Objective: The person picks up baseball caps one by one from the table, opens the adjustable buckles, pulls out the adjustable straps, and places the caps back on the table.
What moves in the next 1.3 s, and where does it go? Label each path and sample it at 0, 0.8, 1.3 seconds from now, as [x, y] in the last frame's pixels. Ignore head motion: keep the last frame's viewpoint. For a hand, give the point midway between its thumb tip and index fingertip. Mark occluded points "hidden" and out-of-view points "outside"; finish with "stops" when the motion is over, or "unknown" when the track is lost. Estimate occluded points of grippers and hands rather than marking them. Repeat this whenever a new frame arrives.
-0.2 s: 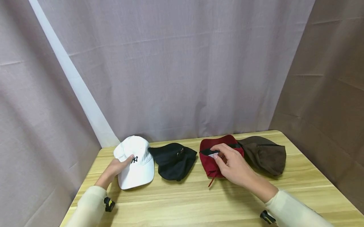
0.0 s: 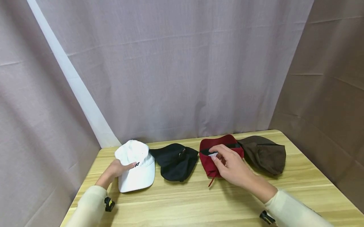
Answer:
right hand: [215, 155] [207, 161] [202, 161]

